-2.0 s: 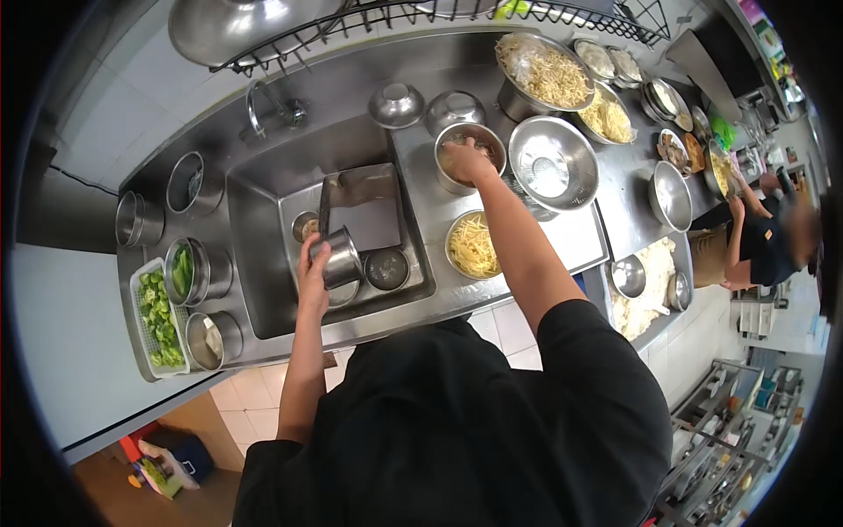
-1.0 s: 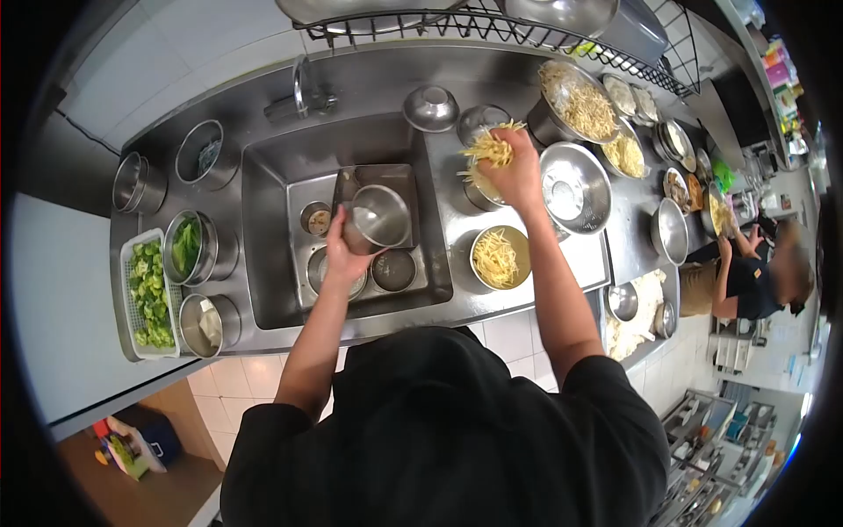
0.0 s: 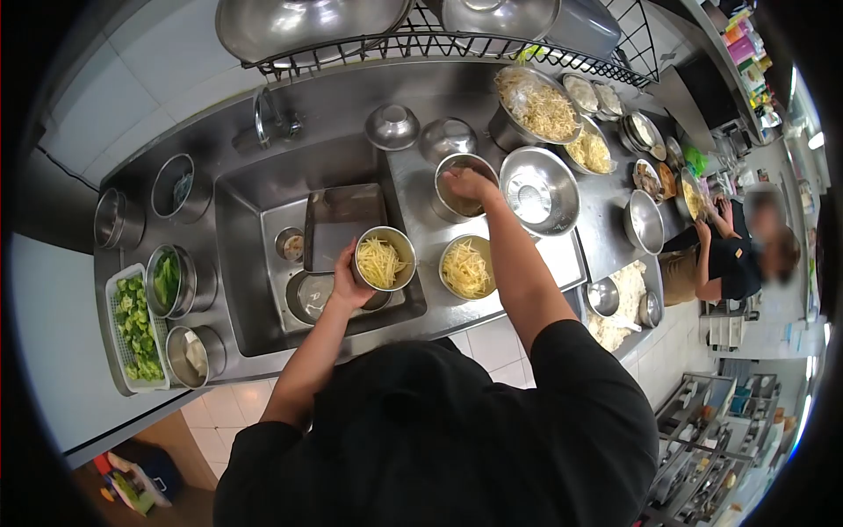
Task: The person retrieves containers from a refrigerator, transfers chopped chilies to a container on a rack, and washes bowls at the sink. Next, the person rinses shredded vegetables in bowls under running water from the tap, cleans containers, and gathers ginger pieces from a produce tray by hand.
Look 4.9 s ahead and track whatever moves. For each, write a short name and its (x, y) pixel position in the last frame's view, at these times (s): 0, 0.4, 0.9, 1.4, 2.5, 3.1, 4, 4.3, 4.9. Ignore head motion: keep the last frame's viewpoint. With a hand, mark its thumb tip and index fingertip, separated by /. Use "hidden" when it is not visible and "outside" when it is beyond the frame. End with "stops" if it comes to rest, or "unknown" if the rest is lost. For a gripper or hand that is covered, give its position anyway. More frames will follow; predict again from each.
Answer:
small steel cylindrical container: (383, 260) (410, 219) (414, 222) (392, 216) (408, 224) (400, 224) (386, 231) (363, 240) (393, 231)
bunch of shredded ginger: (381, 262) (414, 216) (415, 220) (384, 208) (408, 224) (400, 224) (387, 231) (363, 238) (393, 233)
left hand: (346, 243)/(376, 237) (381, 203)/(406, 207) (384, 204)/(411, 206) (362, 210)/(391, 203) (377, 209)/(401, 207) (367, 211)/(395, 207) (354, 218)/(378, 214) (330, 230)/(352, 224) (358, 218)/(386, 215)
right hand: (445, 178)/(448, 175) (435, 191)/(437, 193) (453, 198)/(440, 178) (398, 216)/(397, 212) (463, 156)/(457, 164) (446, 181)/(448, 181) (466, 178)/(462, 189) (482, 147)/(475, 156) (464, 171)/(464, 189)

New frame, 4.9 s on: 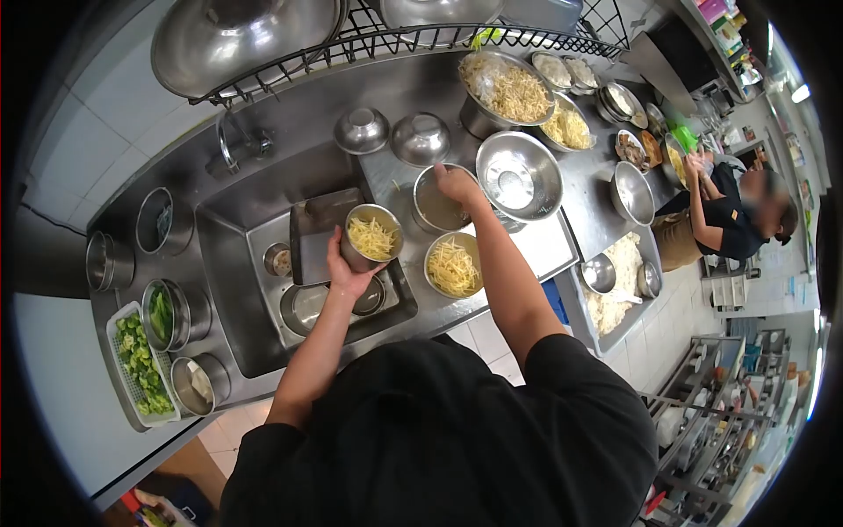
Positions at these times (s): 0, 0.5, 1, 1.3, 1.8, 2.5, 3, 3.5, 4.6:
small steel cylindrical container: (371, 237) (389, 225) (365, 233) (364, 247) (360, 248) (316, 275) (334, 267) (387, 245) (426, 227)
wide steel cylindrical pot: (445, 198) (445, 198) (445, 198) (445, 198) (445, 198) (445, 198) (445, 198) (448, 192) (355, 176)
bunch of shredded ginger: (371, 238) (391, 225) (358, 232) (362, 248) (359, 250) (314, 277) (332, 268) (386, 247) (427, 227)
left hand: (334, 229)/(363, 221) (354, 214)/(380, 211) (333, 227)/(361, 219) (327, 238)/(354, 229) (325, 241)/(353, 234) (283, 266)/(306, 256) (301, 255)/(325, 247) (350, 240)/(372, 236) (337, 204)/(341, 211)
right hand: (437, 165)/(441, 183) (419, 153)/(406, 170) (371, 225)/(369, 221) (400, 199)/(405, 193) (373, 229)/(373, 220) (376, 191)/(379, 182) (334, 230)/(340, 223) (470, 188)/(482, 188) (386, 170)/(388, 181)

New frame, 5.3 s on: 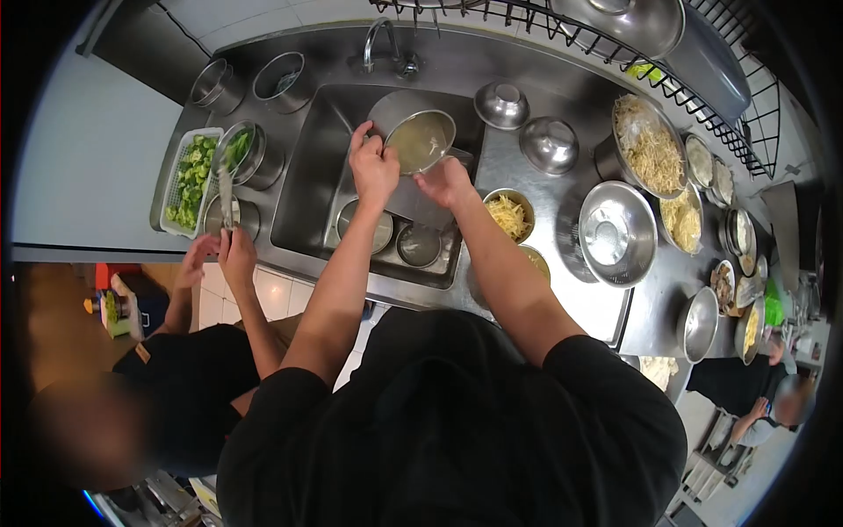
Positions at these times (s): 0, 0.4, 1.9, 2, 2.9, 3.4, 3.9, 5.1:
wide steel cylindrical pot: (414, 134) (424, 135) (513, 147) stops
small steel mixing bowl: (526, 270) (526, 270) (526, 270) (526, 270) (526, 270) (517, 282) (514, 279) (506, 281)
bunch of shredded ginger: (510, 276) (510, 276) (510, 276) (510, 276) (510, 276) (508, 281) (499, 282) (497, 218)
left hand: (386, 148)/(381, 157) (394, 157)/(390, 165) (480, 156)/(479, 170) (478, 171)/(476, 181) (487, 218)/(480, 212) (489, 270)/(483, 267) (488, 283)/(483, 278) (486, 220)/(479, 217)
right hand: (434, 155)/(421, 152) (429, 160)/(415, 159) (571, 188)/(566, 179) (540, 204)/(539, 194) (520, 207)/(515, 203) (525, 283)/(513, 259) (511, 298)/(501, 279) (506, 218)/(499, 209)

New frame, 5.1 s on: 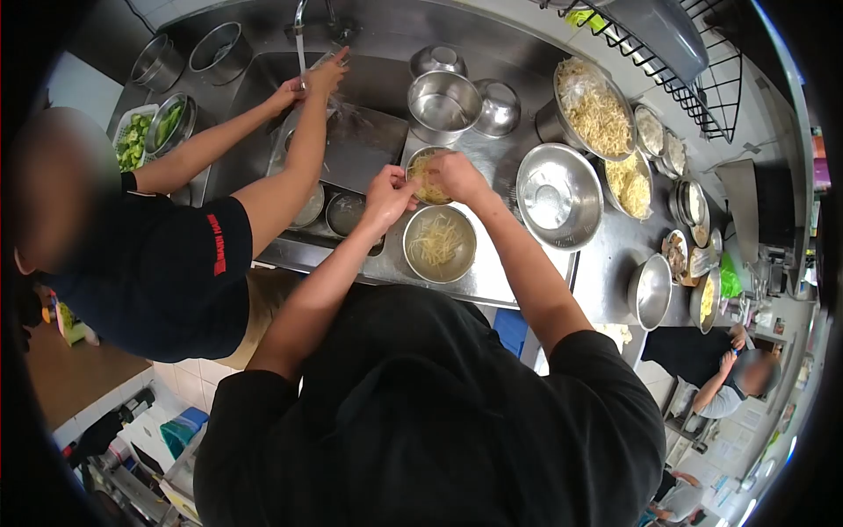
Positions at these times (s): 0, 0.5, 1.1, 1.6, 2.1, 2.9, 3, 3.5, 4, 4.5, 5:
small steel mixing bowl: (439, 244) (439, 244) (439, 244) (433, 243) (387, 224) (392, 213) (397, 206) (447, 109) (439, 111) (445, 118) (414, 191)
left hand: (415, 179)/(408, 177) (414, 177)/(404, 176) (411, 168)/(400, 171) (404, 241)/(398, 239) (354, 224)/(354, 224) (360, 208)/(365, 219) (361, 203)/(359, 214) (420, 113)/(414, 103) (408, 104)/(401, 101) (412, 100)/(403, 110) (377, 172)/(360, 188)
right hand: (437, 177)/(430, 169) (445, 186)/(445, 182) (445, 174)/(443, 172) (423, 263)/(417, 242) (374, 268)/(388, 254) (387, 250)/(421, 238) (394, 249)/(426, 237) (420, 157)/(430, 153) (439, 181)/(438, 171) (420, 145)/(418, 141) (450, 168)/(445, 156)

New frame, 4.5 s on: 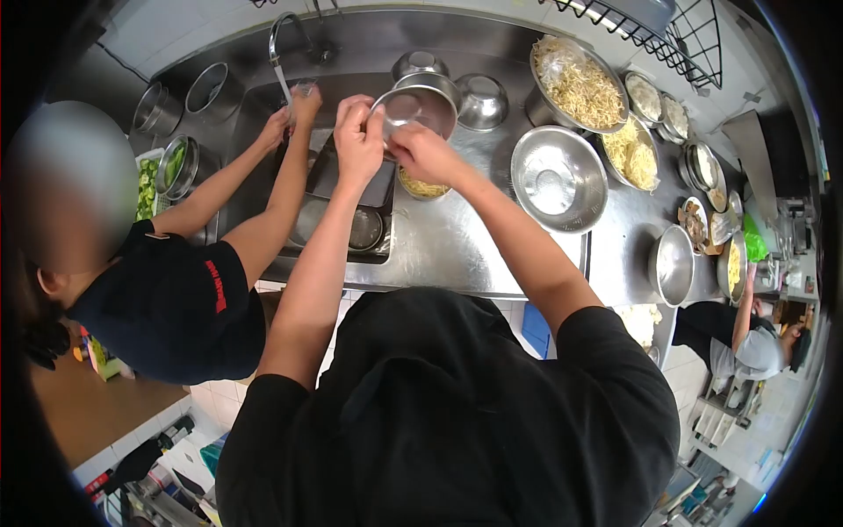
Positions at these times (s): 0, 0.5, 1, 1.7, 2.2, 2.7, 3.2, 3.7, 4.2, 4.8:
small steel cylindrical container: (423, 180) (423, 180) (423, 180) (423, 180) (422, 169) (414, 171) (351, 170) (305, 185) (287, 134) (283, 94)
small steel mixing bowl: (415, 120) (395, 194) (372, 258) (433, 245) stops
bunch of shredded ginger: (423, 184) (423, 184) (423, 184) (423, 184) (422, 170) (419, 171) (362, 170) (316, 189) (296, 139) (289, 98)
left hand: (381, 109)/(375, 120) (361, 182)/(347, 200) (345, 266)/(335, 275) (405, 245)/(393, 253) (405, 177)/(398, 178) (405, 180)/(404, 186) (356, 178)/(362, 182) (308, 205)/(308, 208) (291, 154)/(291, 155) (270, 95)/(280, 105)
right hand: (401, 150)/(399, 146) (433, 167)/(426, 156) (402, 225)/(400, 212) (450, 163)/(447, 155) (443, 182)/(438, 177) (425, 173)/(428, 173) (365, 157)/(355, 153) (317, 111)/(314, 110) (275, 85)/(278, 92) (305, 88)/(316, 92)

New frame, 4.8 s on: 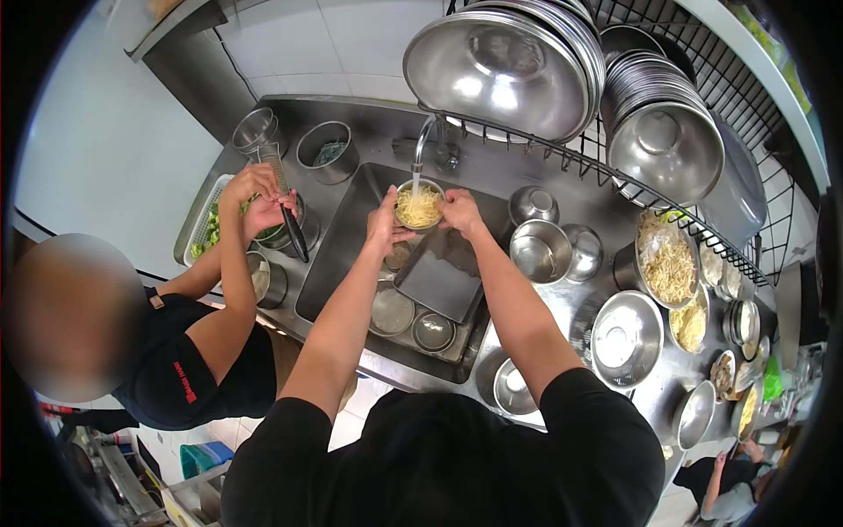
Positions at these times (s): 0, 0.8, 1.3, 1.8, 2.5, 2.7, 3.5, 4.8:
small steel cylindrical container: (419, 207) (411, 209) (424, 208) (416, 211) (416, 212) (417, 211) (460, 261) (520, 451)
bunch of shredded ginger: (419, 207) (411, 207) (425, 207) (416, 210) (416, 211) (417, 210) (459, 261) (520, 452)
left hand: (401, 196)/(405, 207) (402, 204)/(397, 216) (415, 193)/(410, 193) (396, 210)/(390, 212) (407, 212)/(392, 214) (407, 211)/(392, 213) (429, 205)/(433, 207) (538, 444)/(546, 440)
right hand: (436, 201)/(445, 209) (428, 198)/(431, 211) (435, 211)/(434, 218) (431, 214)/(431, 218) (433, 215)/(433, 221) (433, 215)/(434, 220) (479, 271)/(482, 279) (535, 468)/(531, 463)

